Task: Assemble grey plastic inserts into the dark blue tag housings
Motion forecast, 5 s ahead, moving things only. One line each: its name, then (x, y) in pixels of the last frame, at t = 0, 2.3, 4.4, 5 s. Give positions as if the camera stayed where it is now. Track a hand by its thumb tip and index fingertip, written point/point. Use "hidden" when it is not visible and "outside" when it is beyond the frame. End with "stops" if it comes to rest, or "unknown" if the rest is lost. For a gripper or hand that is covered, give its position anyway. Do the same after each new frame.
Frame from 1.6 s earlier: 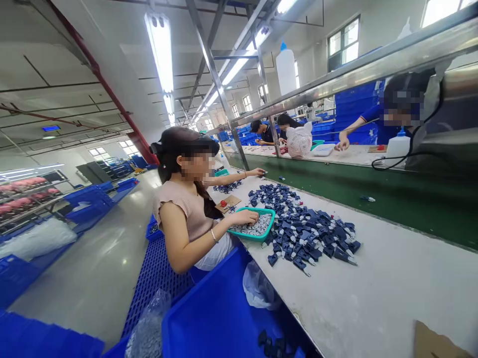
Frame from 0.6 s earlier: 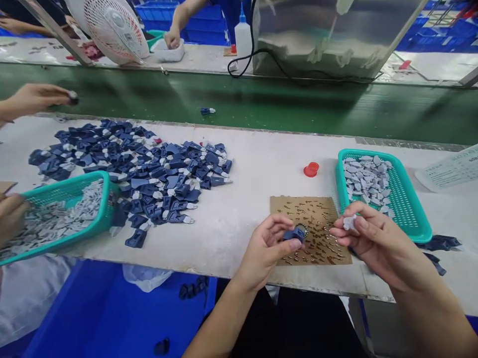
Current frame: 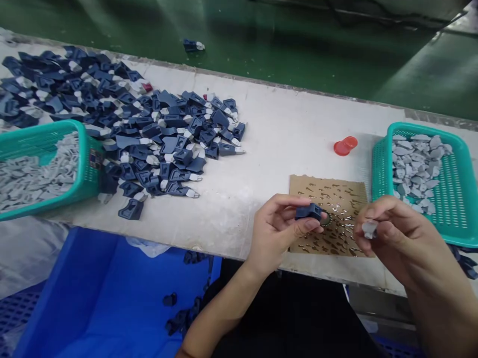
dark blue tag housing: (308, 212) (311, 216) (223, 55) (223, 55)
grey plastic insert: (369, 229) (325, 229) (231, 54) (231, 54)
grey plastic insert: hidden hidden (394, 224) (327, 219)
left hand: (325, 227)/(311, 209) (330, 236)/(321, 226) unknown
right hand: (372, 224)/(370, 222) (340, 228)/(335, 218) (432, 231)/(421, 219) (342, 226)/(327, 223)

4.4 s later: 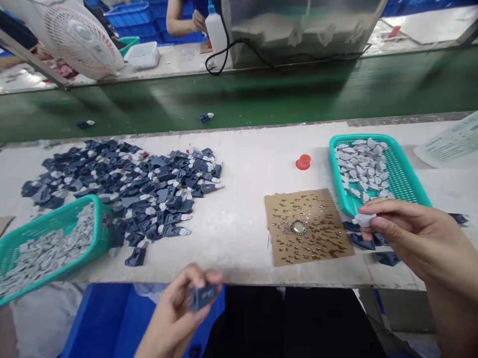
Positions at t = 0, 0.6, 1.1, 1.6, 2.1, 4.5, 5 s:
dark blue tag housing: hidden (222, 235) (225, 244) (232, 251) (234, 245) (222, 109) (222, 109)
grey plastic insert: (364, 220) (300, 229) (302, 239) (306, 253) (297, 252) (233, 105) (233, 105)
grey plastic insert: hidden hidden hidden hidden hidden (361, 193) (374, 207)
right hand: (364, 222)/(359, 213) (311, 233)/(297, 233) unknown

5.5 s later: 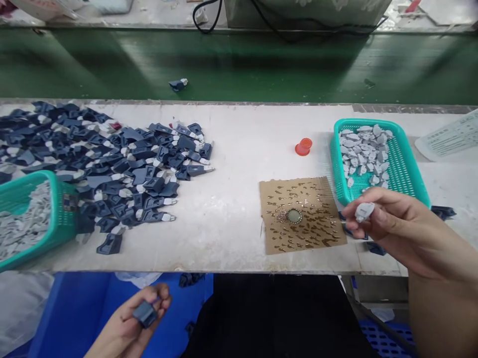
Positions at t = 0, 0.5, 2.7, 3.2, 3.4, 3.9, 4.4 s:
dark blue tag housing: (145, 314) (275, 238) (287, 253) (282, 250) (294, 241) (315, 230) (282, 170)
grey plastic insert: (364, 212) (308, 218) hidden hidden (313, 241) (338, 233) (292, 174)
left hand: (142, 312)/(157, 298) (264, 245)/(263, 232) (260, 245)/(265, 253) (268, 249)/(269, 251) (291, 244)/(286, 239) (337, 240)/(343, 207) (308, 153)/(307, 141)
right hand: (363, 212)/(357, 208) (308, 226)/(302, 220) unknown

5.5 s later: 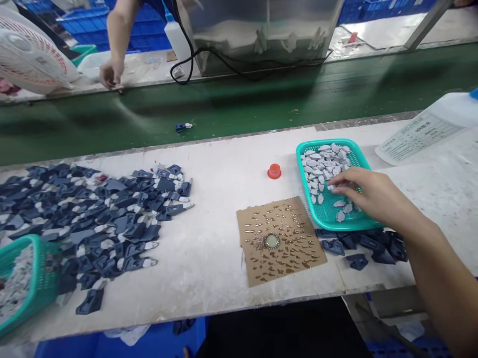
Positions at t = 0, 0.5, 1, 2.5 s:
dark blue tag housing: hidden hidden outside (238, 294)
grey plastic insert: (332, 187) (344, 219) (288, 249) hidden
right hand: (334, 186)/(329, 188) (341, 219)/(338, 211) (288, 254)/(285, 245) unknown

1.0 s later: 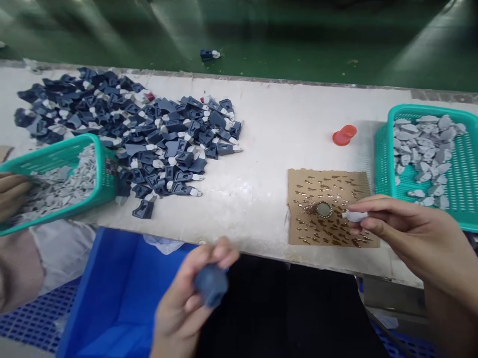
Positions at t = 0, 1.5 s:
dark blue tag housing: (211, 284) (303, 240)
left hand: (170, 280)/(197, 259) (324, 272)/(307, 230)

